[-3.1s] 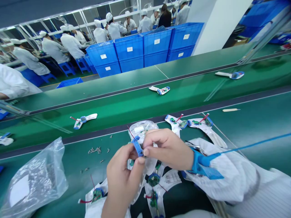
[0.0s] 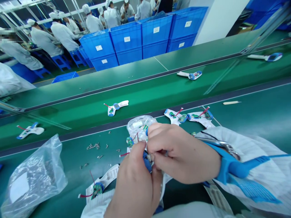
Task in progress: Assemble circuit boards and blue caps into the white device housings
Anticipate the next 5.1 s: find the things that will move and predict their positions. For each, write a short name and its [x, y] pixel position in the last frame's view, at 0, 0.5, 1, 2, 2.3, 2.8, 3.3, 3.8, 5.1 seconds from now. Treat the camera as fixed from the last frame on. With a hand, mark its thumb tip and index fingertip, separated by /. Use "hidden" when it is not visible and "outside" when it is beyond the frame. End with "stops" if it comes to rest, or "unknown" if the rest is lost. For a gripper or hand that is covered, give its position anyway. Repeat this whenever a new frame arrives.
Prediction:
white housing with circuit board and blue cap: [151, 165] [158, 120] [204, 73] stops
white housing with circuit board and blue cap: [117, 108] [117, 108] [125, 106] [146, 174] [131, 159] [131, 162] [129, 155] [135, 167] [139, 168]
left hand: [150, 159]/[147, 144] [146, 151]/[134, 130] [143, 161]/[143, 143] [134, 152]/[139, 146] [135, 149]/[128, 146] [127, 149]/[121, 153] [129, 144]/[125, 147] [140, 162]/[139, 148] [151, 170]/[140, 145]
right hand: [157, 150]/[173, 157] [158, 101]/[159, 106] [130, 104]/[131, 101] [169, 156]/[154, 157] [135, 125]/[134, 127] [140, 136]/[135, 137] [143, 140]/[140, 146] [145, 149]/[151, 164] [150, 160]/[165, 177]

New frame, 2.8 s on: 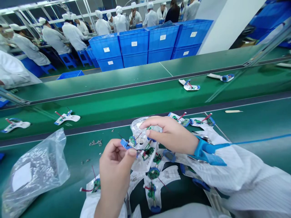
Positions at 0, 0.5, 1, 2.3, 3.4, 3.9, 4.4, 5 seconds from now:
white housing with circuit board and blue cap: [141, 154] [141, 147] [153, 154] [149, 160] [194, 84] stops
white housing with circuit board and blue cap: [67, 118] [67, 118] [67, 118] [67, 118] [129, 138] [151, 145] [176, 183] [137, 159]
left hand: [134, 145]/[127, 149] [136, 140]/[131, 144] [146, 157]/[145, 144] [156, 167]/[146, 142] [120, 158]/[123, 149] [121, 147]/[125, 134] [139, 171]/[136, 151] [127, 151]/[121, 141]
right hand: [146, 134]/[141, 135] [150, 138]/[146, 143] [152, 145]/[157, 160] [157, 156]/[171, 172] unknown

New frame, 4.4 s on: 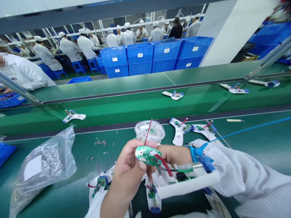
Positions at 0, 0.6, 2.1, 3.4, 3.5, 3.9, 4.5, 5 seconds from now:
white housing with circuit board and blue cap: [177, 176] [141, 156] [150, 161] [173, 93] stops
white housing with circuit board and blue cap: [74, 116] [74, 116] [74, 116] [105, 119] [106, 119] [149, 162] [141, 152] [139, 152]
left hand: [145, 161]/[143, 145] [134, 144]/[128, 138] [152, 160]/[151, 141] [119, 152]/[122, 146] [101, 141]/[102, 138] [133, 151]/[138, 147] [133, 148]/[132, 142] [134, 150]/[131, 144]

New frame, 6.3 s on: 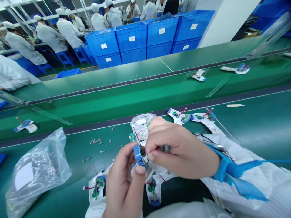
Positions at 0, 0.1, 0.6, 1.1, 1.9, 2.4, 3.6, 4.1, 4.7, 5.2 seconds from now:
white housing with circuit board and blue cap: [143, 159] [143, 159] [141, 155] [142, 160] [149, 103] stops
white housing with circuit board and blue cap: [98, 184] [98, 184] [98, 184] [98, 184] [100, 190] [91, 207] hidden hidden [98, 178] [108, 194]
left hand: [144, 159]/[139, 144] [144, 160]/[139, 144] [143, 158]/[137, 140] [143, 162]/[133, 142] [144, 203]/[151, 201] [76, 216]/[80, 209] [103, 180]/[116, 170] unknown
right hand: [148, 148]/[157, 163] [149, 148]/[156, 162] [150, 148]/[158, 162] [154, 153]/[160, 173] [119, 171]/[112, 162] [118, 176]/[111, 171] [112, 162]/[103, 158] [116, 189]/[123, 190] [132, 156]/[123, 151] [119, 178]/[123, 184]

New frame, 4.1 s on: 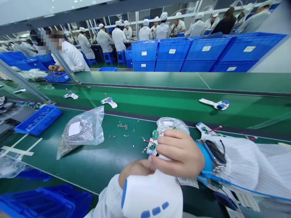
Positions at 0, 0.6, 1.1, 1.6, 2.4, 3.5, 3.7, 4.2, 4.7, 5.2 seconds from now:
white housing with circuit board and blue cap: [152, 194] [150, 136] [153, 149] [166, 154] [163, 144] [182, 150] [186, 152] [187, 151] [185, 153] [180, 157]
right hand: [151, 154]/[154, 159] [160, 143]/[151, 136] [153, 148]/[156, 154] [180, 139]/[171, 135] [168, 136]/[164, 138] [183, 142]/[190, 156] [186, 143]/[195, 159] [188, 143]/[205, 159] [189, 148]/[215, 156] [188, 153]/[205, 168]

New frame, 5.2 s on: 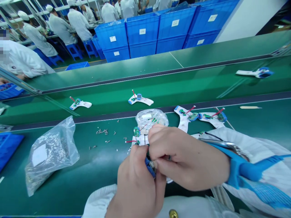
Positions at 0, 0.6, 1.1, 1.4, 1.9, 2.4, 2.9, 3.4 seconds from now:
white housing with circuit board and blue cap: [151, 167] [87, 184] [69, 201] [57, 213] [62, 199] [78, 179] [77, 170] [77, 170]
white housing with circuit board and blue cap: [140, 100] [141, 98] [99, 176] [98, 174] [98, 174] [98, 174] [98, 174] hidden
left hand: [154, 165]/[152, 154] [70, 189]/[60, 178] unknown
right hand: [158, 160]/[175, 174] [147, 103]/[147, 100] [122, 170]/[117, 160] [113, 144]/[113, 146] [95, 150]/[95, 148] [91, 147]/[93, 146] [90, 174]/[85, 169] [93, 178]/[79, 185]

